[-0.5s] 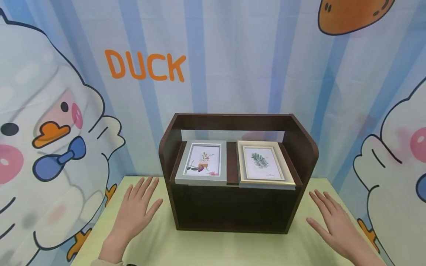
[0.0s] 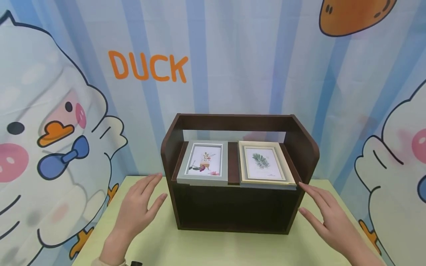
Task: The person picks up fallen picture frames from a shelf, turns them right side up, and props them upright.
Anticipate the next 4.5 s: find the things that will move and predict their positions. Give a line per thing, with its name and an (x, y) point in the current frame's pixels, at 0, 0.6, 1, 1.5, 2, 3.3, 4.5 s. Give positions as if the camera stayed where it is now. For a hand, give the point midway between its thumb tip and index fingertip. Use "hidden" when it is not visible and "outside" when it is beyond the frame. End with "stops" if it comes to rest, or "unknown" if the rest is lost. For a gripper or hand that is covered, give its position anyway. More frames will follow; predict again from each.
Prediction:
gray picture frame with flower print: (205, 163) (205, 163) (205, 163) (205, 163) (206, 161) (208, 153) (207, 144)
left hand: (168, 182) (186, 175) (195, 164) (196, 153) (192, 153) (189, 148) (188, 145)
right hand: (292, 192) (266, 173) (248, 164) (230, 153) (222, 159) (228, 153) (228, 145)

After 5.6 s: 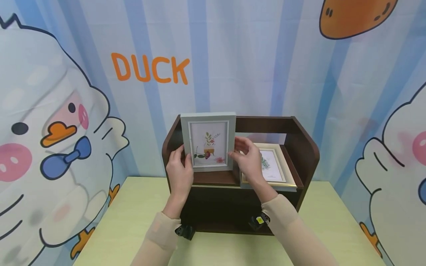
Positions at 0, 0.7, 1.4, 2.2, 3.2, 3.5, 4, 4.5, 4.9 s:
gray picture frame with flower print: (209, 143) (209, 141) (210, 140) (213, 139) (216, 139) stops
left hand: (189, 148) (192, 151) (198, 154) (206, 156) (213, 157) (214, 158) (218, 159) (218, 160) (210, 162)
right hand: (229, 144) (233, 137) (233, 130) (229, 123) (220, 119) (218, 120) stops

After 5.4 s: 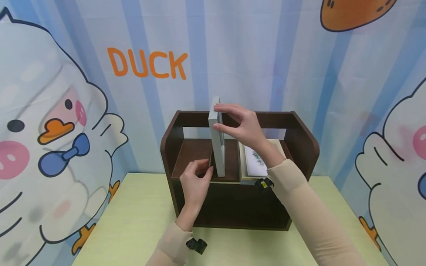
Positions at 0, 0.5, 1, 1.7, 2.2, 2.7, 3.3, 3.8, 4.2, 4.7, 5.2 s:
gray picture frame with flower print: (217, 137) (214, 137) (211, 137) stops
left hand: (211, 161) (200, 159) (194, 158) (190, 158) (189, 159) (189, 158) (198, 144) (206, 142) (202, 142) (195, 141) (193, 139)
right hand: (215, 120) (208, 121) (204, 121) (200, 122) (198, 122) (198, 121) (213, 120) (212, 127) (214, 128) (220, 128) (227, 132)

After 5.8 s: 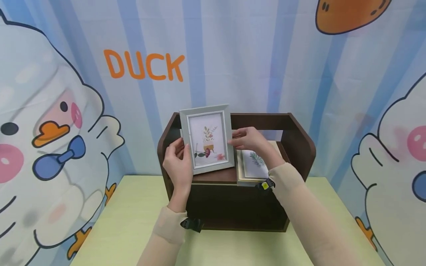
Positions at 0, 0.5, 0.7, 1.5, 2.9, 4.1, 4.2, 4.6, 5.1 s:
gray picture frame with flower print: (207, 140) (204, 140) (203, 141) (198, 140) stops
gold picture frame with leaf print: (262, 163) (262, 163) (262, 163) (262, 163) (262, 163) (259, 162) (259, 161) (258, 158) (257, 153)
left hand: (188, 140) (186, 141) (184, 143) (181, 145) (233, 155) (237, 162) (236, 162) (236, 160) (233, 157)
right hand: (228, 139) (226, 143) (225, 143) (219, 142) (261, 146) (269, 157) (270, 157) (273, 153) (274, 149)

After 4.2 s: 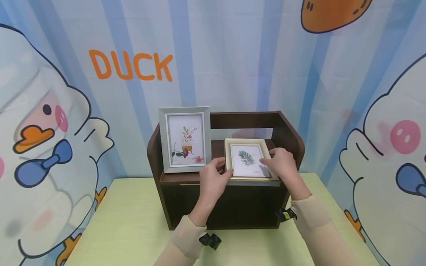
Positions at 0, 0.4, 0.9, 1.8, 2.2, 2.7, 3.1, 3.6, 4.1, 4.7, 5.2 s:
gold picture frame with leaf print: (250, 160) (249, 157) (247, 151) (246, 144) (246, 140) (245, 139) (245, 139) (246, 139) (248, 137) stops
left hand: (228, 161) (227, 160) (224, 157) (223, 152) (223, 148) (220, 145) (220, 145) (222, 147) (226, 149) (233, 151) (236, 151)
right hand: (261, 155) (264, 151) (264, 147) (265, 140) (265, 136) (262, 136) (262, 137) (263, 134) (266, 124) (261, 114) (257, 111)

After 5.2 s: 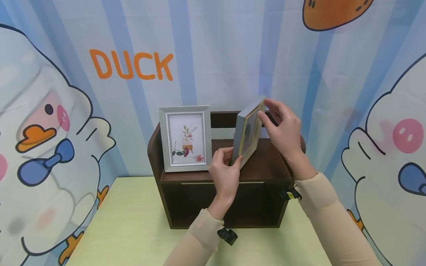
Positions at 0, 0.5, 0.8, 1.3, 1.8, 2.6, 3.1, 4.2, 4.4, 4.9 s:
left hand: (236, 151) (238, 150) (238, 150) (243, 151) (247, 153) (239, 157) (238, 157) (224, 156) (222, 156) (220, 157)
right hand: (257, 110) (248, 114) (246, 115) (244, 116) (247, 116) (248, 116) (248, 116) (238, 118) (235, 118) (230, 119)

